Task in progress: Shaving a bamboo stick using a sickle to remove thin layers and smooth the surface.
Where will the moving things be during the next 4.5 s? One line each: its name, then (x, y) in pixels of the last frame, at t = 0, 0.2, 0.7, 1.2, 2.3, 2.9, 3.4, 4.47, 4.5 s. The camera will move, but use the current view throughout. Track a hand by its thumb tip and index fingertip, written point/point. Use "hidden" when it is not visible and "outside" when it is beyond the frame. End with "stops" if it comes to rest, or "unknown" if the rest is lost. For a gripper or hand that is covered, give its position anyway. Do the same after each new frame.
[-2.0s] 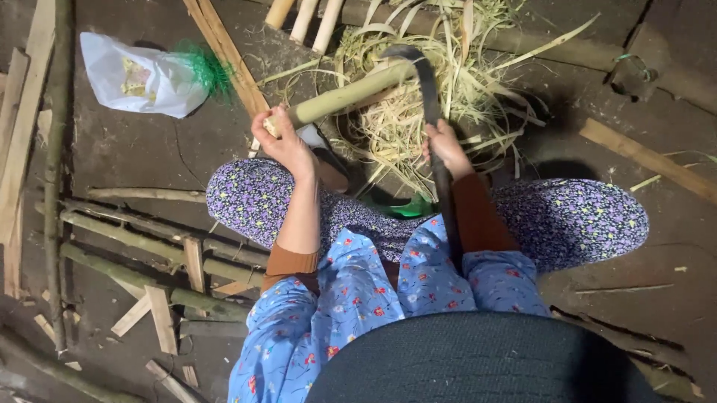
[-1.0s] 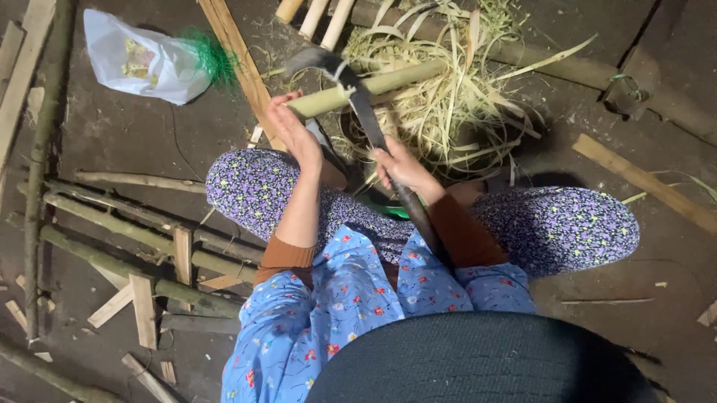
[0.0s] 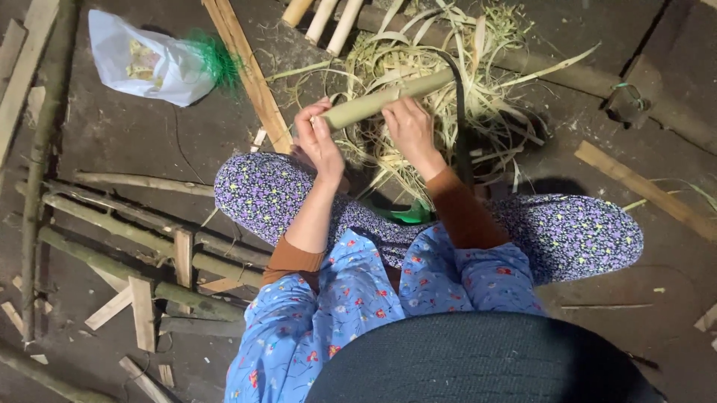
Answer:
pale green bamboo stick: (383, 101) (383, 101) (382, 97) (379, 99) (382, 96) (387, 97) (363, 87) (384, 107) (385, 110)
left hand: (316, 114)/(325, 106) (315, 114)/(323, 106) (335, 103)/(318, 98) (330, 100)/(307, 93) (332, 101)/(292, 97) (343, 113)/(310, 90) (274, 100)/(257, 98) (327, 117)/(335, 112) (331, 121)/(341, 116)
right hand: (385, 109)/(386, 110) (394, 125)/(392, 127) (468, 112)/(467, 115) (404, 149)/(412, 136) (416, 147)/(410, 148) (454, 133)/(457, 136) (450, 140)/(449, 138) (440, 137)/(439, 139) (441, 137)/(439, 139)

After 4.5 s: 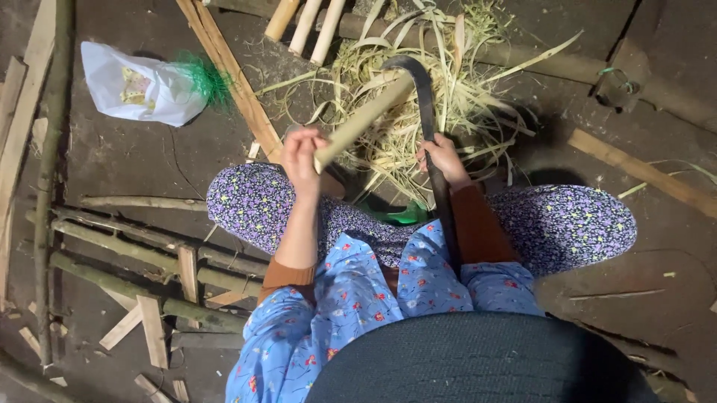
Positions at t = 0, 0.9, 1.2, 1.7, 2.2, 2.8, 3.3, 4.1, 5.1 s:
pale green bamboo stick: (362, 120) (340, 122) (337, 124) (345, 140) (345, 140) (345, 140) (345, 140) (345, 140) (330, 70)
dark long-handled sickle: (430, 146) (421, 151) (421, 153) (438, 170) (438, 170) (438, 170) (438, 170) (438, 170) (432, 128)
left hand: (307, 135)/(316, 129) (264, 149)/(262, 143) (320, 153)/(316, 148) (466, 217)/(462, 206) (460, 219)/(465, 226) (466, 292)/(519, 282) (522, 263)/(515, 247) (409, 200)/(413, 188) (259, 62)/(250, 76)
right hand: (421, 142)/(420, 144) (417, 141)/(418, 139) (418, 131)/(428, 126) (442, 61)/(452, 56) outside outside (472, 73)/(469, 54) (442, 92)/(453, 85) (424, 136)/(420, 130)

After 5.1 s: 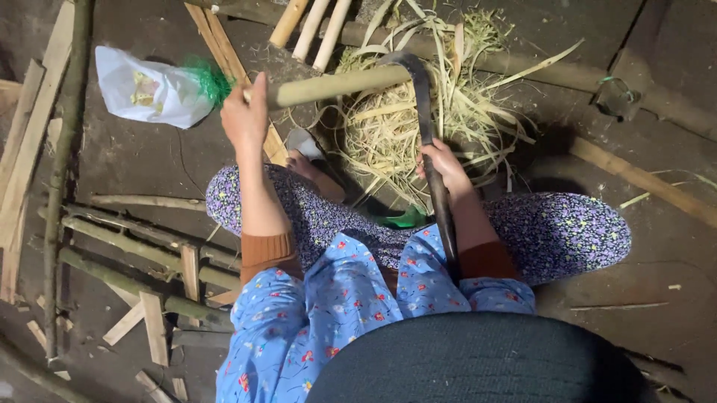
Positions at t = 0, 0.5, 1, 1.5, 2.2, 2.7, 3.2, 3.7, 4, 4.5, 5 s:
pale green bamboo stick: (330, 86) (328, 88) (326, 91) (324, 93) (331, 98) (345, 102) (330, 100) (329, 94) (339, 101) (333, 94) (343, 97)
dark long-handled sickle: (427, 143) (383, 140) (385, 143) (359, 145) (400, 151) (335, 164) (335, 164) (409, 151) (418, 145) (415, 146) (420, 142)
left hand: (262, 79)/(253, 91) (248, 86)/(262, 103) (247, 92)/(250, 98) (247, 91)/(251, 100) (270, 110)/(270, 101) (285, 112)/(284, 104) (272, 102)/(273, 99) (264, 93)/(254, 100) (287, 115)/(271, 94) (289, 102)/(260, 85) (300, 97)/(284, 101)
right hand: (420, 150)/(417, 144) (380, 152)/(377, 149) (385, 156)/(382, 151) (371, 161)/(368, 159) (420, 151)/(419, 155) (365, 107)/(368, 98) (397, 115)/(399, 121) (422, 152)/(442, 131) (430, 149)/(426, 153) (420, 154)/(420, 152) (419, 150)/(420, 150)

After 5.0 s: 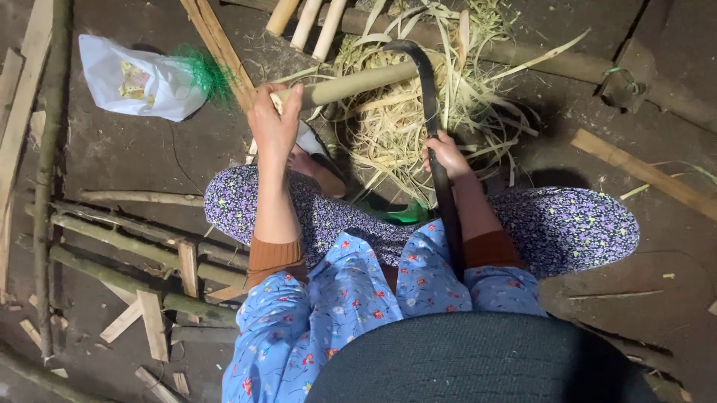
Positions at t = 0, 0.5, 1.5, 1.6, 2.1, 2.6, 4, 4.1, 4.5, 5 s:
dark long-handled sickle: (432, 134) (421, 137) (353, 152) (351, 153) (414, 143) (425, 140) (382, 147) (383, 148) (362, 150) (324, 164)
left hand: (303, 88)/(286, 93) (301, 91)/(283, 90) (287, 88)/(269, 93) (290, 90)/(275, 96) (295, 92)/(269, 88) (299, 99)/(279, 126) (283, 91)/(269, 133) stops
right hand: (424, 140)/(425, 139) (414, 150)/(413, 145) (378, 175)/(375, 167) (382, 173)/(375, 165) (427, 145)/(424, 144) (424, 136)/(427, 135) (396, 156)/(392, 152) (396, 157)/(392, 152) (382, 165)/(380, 159) (362, 185)/(359, 177)

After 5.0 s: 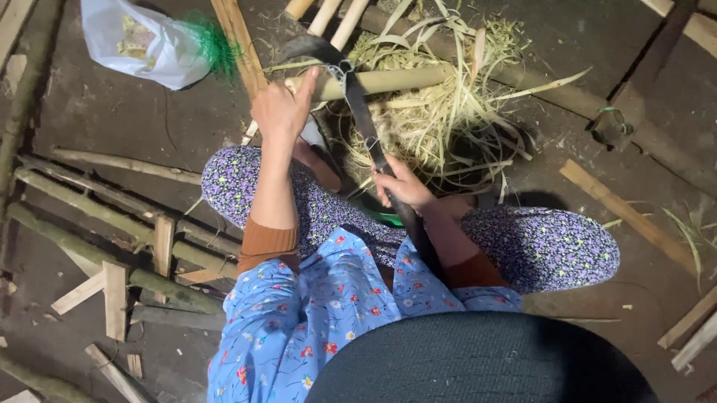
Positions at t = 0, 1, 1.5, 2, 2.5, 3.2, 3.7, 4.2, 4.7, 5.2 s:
pale green bamboo stick: (367, 82) (374, 88) (359, 64) (360, 86) (365, 84) (353, 76) (365, 78) (366, 76) (360, 80) (364, 93)
dark long-handled sickle: (372, 143) (445, 144) (440, 145) (431, 143) (399, 140) (439, 138) (420, 138) (378, 145) (429, 140) (433, 148)
left hand: (313, 69)/(291, 112) (315, 106)/(316, 57) (303, 58)/(277, 31) (268, 70)/(278, 79) (274, 70)/(267, 62) (271, 69)/(251, 68) (299, 73)/(296, 75) (286, 73)/(292, 74) (330, 83)/(302, 53) (309, 108)/(290, 51)
right hand: (375, 178)/(372, 170) (437, 153)/(436, 149) (433, 154)/(430, 150) (423, 148)/(422, 146) (393, 159)/(391, 153) (431, 143)/(430, 140) (410, 148)/(410, 145) (382, 179)/(377, 166) (428, 159)/(420, 149) (424, 157)/(423, 153)

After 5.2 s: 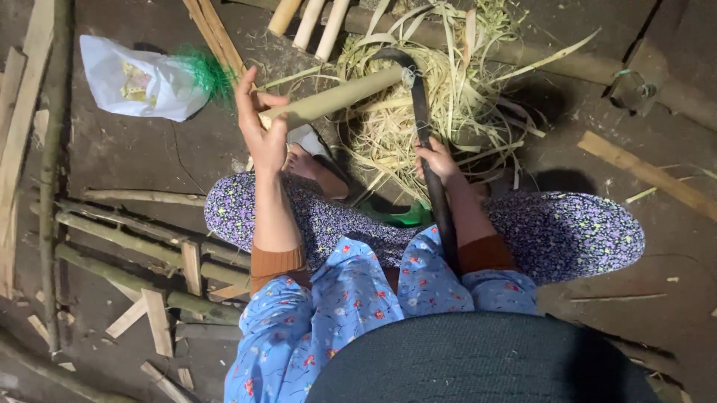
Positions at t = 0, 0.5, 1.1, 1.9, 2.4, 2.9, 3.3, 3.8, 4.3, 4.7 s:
pale green bamboo stick: (334, 97) (336, 87) (344, 87) (339, 90) (327, 92) (322, 89) (331, 86) (322, 92) (337, 90) (329, 88)
dark long-handled sickle: (425, 140) (411, 134) (384, 139) (393, 141) (415, 141) (416, 140) (387, 136) (413, 141) (388, 144) (409, 136)
left hand: (282, 121)/(253, 68) (267, 81)/(232, 65) (266, 88)/(244, 65) (264, 97)/(245, 71) (260, 90)/(242, 69) (270, 95)/(246, 78) (275, 87)/(263, 90) (273, 106)/(250, 85) (282, 108)/(263, 83) (292, 94)/(236, 77)
right hand: (417, 151)/(415, 146) (406, 152)/(403, 147) (385, 169)/(379, 161) (389, 167)/(385, 159) (406, 159)/(406, 156) (409, 159)/(407, 153) (386, 171)/(384, 160) (404, 162)/(405, 155) (386, 178)/(387, 170) (410, 179)/(403, 164)

